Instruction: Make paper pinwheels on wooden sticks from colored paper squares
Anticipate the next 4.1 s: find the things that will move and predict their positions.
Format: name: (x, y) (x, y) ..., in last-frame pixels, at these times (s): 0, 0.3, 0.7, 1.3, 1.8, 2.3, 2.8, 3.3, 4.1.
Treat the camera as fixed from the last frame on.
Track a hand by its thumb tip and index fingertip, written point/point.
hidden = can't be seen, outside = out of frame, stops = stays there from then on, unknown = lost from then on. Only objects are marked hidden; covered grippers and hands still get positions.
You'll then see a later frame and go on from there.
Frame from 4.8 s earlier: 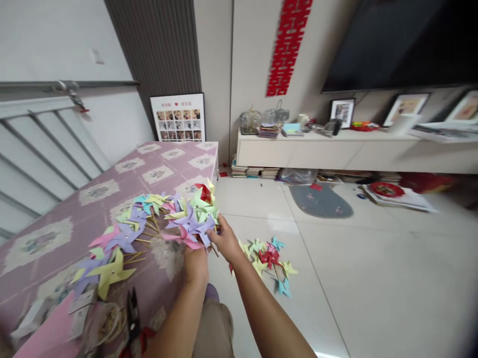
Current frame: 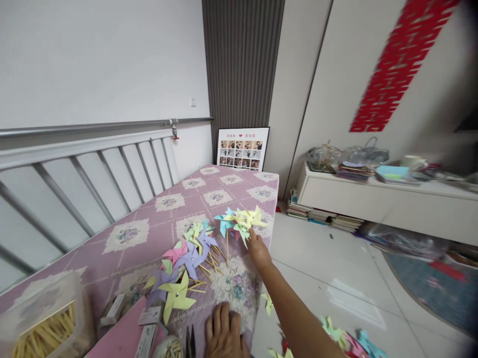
small bunch of yellow and blue pinwheels: (241, 222) (271, 229) (350, 311) hidden hidden hidden hidden hidden hidden
small bunch of green and purple pinwheels: (199, 236) (199, 236) (199, 236) (199, 236) (199, 236) (199, 232) (205, 226) (273, 226) outside
left hand: (242, 336)/(239, 316) (237, 337)/(239, 318) (237, 340)/(236, 321) (240, 338)/(240, 321) (244, 331)/(238, 310) (231, 328)/(234, 304) (238, 328)/(237, 307) (237, 336)/(238, 317) (238, 339)/(240, 322)
right hand: (247, 240)/(250, 230) (278, 252)/(278, 238) (351, 341)/(356, 335) (323, 318)/(328, 304) (207, 261)/(210, 246) (205, 247)/(208, 242) (212, 241)/(216, 236) (278, 247)/(280, 238) unknown

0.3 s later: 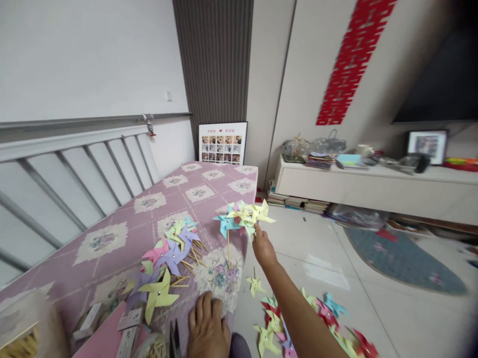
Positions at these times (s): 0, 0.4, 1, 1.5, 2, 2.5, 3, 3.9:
small bunch of yellow and blue pinwheels: (245, 217) (312, 278) hidden hidden hidden hidden hidden hidden
small bunch of green and purple pinwheels: (181, 232) (181, 232) (181, 232) (181, 232) (180, 228) (185, 221) (248, 214) (319, 318)
left hand: (218, 319)/(220, 301) (219, 321)/(218, 305) (221, 319)/(221, 304) (224, 312)/(219, 295) (213, 312)/(216, 290) (220, 311)/(219, 292) (219, 318)/(220, 301) (219, 320)/(221, 305)
right hand: (255, 237)/(255, 225) (315, 302)/(319, 296) (293, 288)/(297, 275) (189, 255)/(192, 240) (187, 241)/(190, 237) (193, 235)/(198, 229) (254, 232)/(257, 224) unknown

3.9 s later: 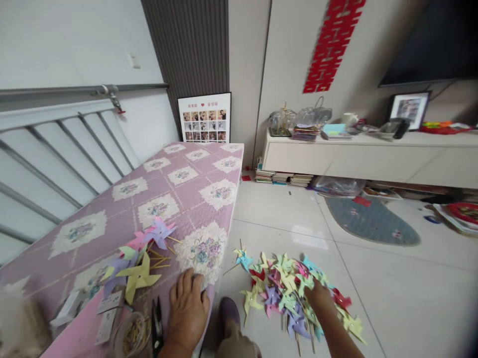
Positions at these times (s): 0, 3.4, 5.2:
small bunch of purple and yellow pinwheels: (131, 273) (131, 273) (124, 259)

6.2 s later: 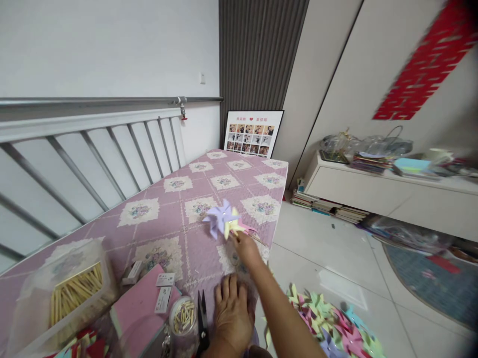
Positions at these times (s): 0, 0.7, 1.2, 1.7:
small bunch of purple and yellow pinwheels: (223, 220) (248, 228) hidden hidden
pink paper pinwheel: (245, 229) (234, 227) hidden hidden
right hand: (233, 236)/(231, 238) (256, 237)/(257, 238) unknown

